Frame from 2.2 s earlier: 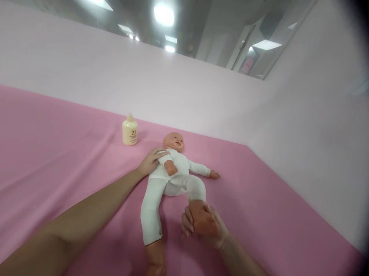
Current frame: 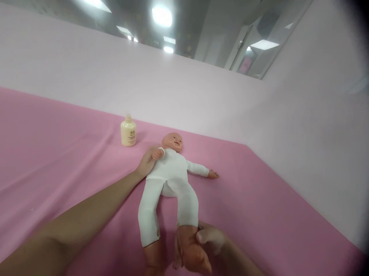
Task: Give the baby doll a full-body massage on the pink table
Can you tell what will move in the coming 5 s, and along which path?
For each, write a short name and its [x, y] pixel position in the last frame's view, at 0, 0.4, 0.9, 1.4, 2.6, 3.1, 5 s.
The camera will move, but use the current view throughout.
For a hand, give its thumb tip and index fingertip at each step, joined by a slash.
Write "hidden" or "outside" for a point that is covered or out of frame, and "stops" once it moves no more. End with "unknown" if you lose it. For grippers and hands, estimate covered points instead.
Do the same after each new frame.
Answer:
left hand: [159, 154]/[161, 147] [158, 162]/[171, 157] [158, 161]/[170, 157] [148, 148]/[145, 144] [162, 160]/[171, 155] [161, 161]/[173, 160] [158, 151]/[155, 142]
right hand: [200, 235]/[184, 249] [191, 193]/[182, 211] [190, 195]/[181, 209] [197, 221]/[182, 225] unknown

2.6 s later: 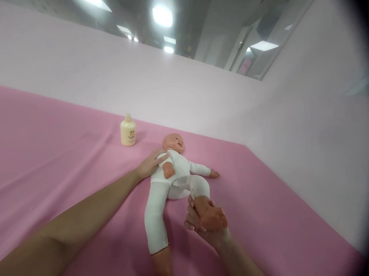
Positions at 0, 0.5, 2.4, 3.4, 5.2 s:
baby doll in white bodysuit: [172, 172] [172, 173] [168, 172] [170, 174] [180, 182]
left hand: [161, 161]/[171, 155] [161, 161]/[172, 160] [157, 152]/[155, 142] [161, 155]/[158, 147] [163, 160]/[161, 156]

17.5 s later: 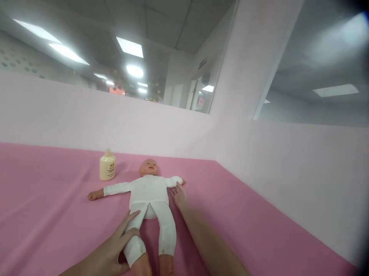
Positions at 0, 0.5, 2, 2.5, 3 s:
left hand: [133, 266]/[142, 239] [123, 237]/[135, 224] [130, 253]/[141, 241] [127, 257]/[139, 244] [132, 259]/[127, 210]
right hand: [176, 182]/[174, 182] [160, 192]/[159, 184] [168, 184]/[169, 179] [166, 185]/[168, 180] [173, 183]/[174, 181]

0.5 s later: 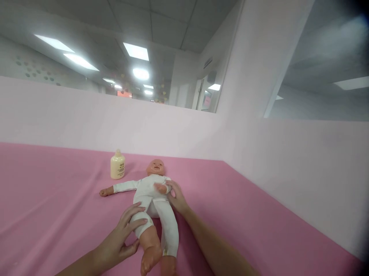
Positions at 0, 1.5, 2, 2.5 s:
left hand: [134, 232]/[145, 219] [141, 246]/[151, 236] [139, 250]/[149, 239] [143, 253]/[137, 207]
right hand: [168, 191]/[166, 183] [176, 183]/[176, 178] [174, 183]/[176, 179] [181, 182]/[181, 181]

